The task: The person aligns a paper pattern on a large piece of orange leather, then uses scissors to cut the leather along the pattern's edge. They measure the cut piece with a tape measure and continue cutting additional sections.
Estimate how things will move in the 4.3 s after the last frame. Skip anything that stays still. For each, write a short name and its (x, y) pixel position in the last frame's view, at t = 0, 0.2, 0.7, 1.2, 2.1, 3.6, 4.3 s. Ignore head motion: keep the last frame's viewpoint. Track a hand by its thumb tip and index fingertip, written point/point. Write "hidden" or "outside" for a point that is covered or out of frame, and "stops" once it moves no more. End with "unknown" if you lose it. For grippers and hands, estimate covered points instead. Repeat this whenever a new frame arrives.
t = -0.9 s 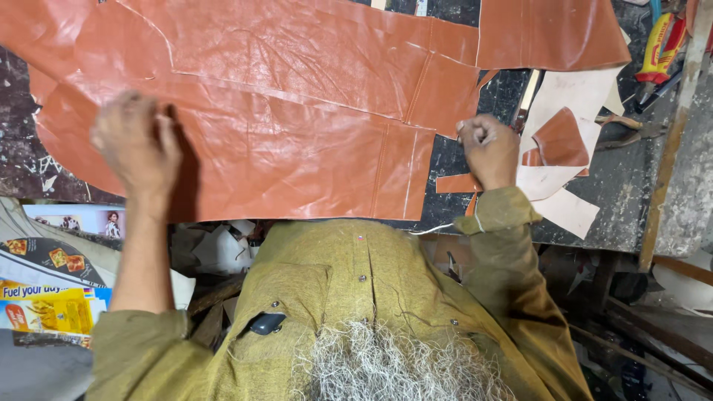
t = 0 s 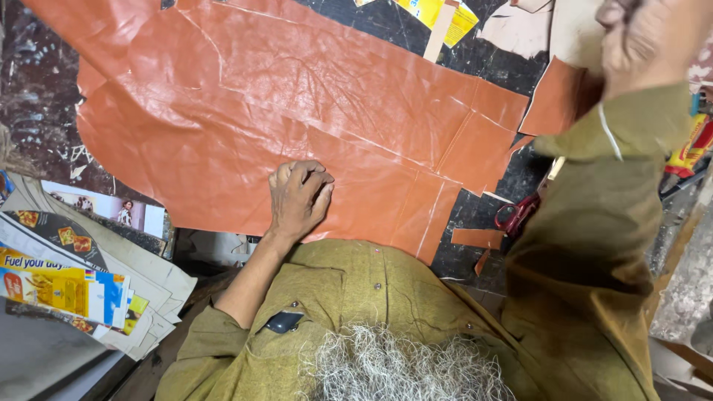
yellow and white tape measure: hidden (504, 90) (429, 145) (471, 202) (401, 179) (388, 213) (351, 193)
left hand: (335, 189)/(332, 179) (363, 203)/(363, 167) (371, 218)/(379, 208) (238, 175)/(241, 176) (202, 136)/(192, 115) (171, 155)/(184, 141) (189, 142)/(128, 118)

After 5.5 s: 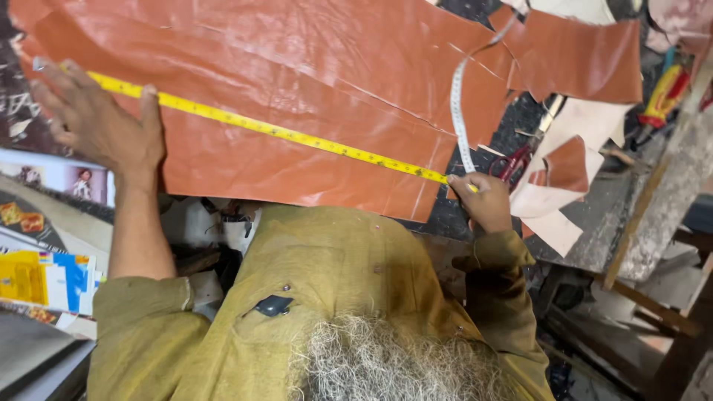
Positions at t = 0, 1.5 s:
left hand: (155, 95)/(65, 64) (138, 97)/(54, 72)

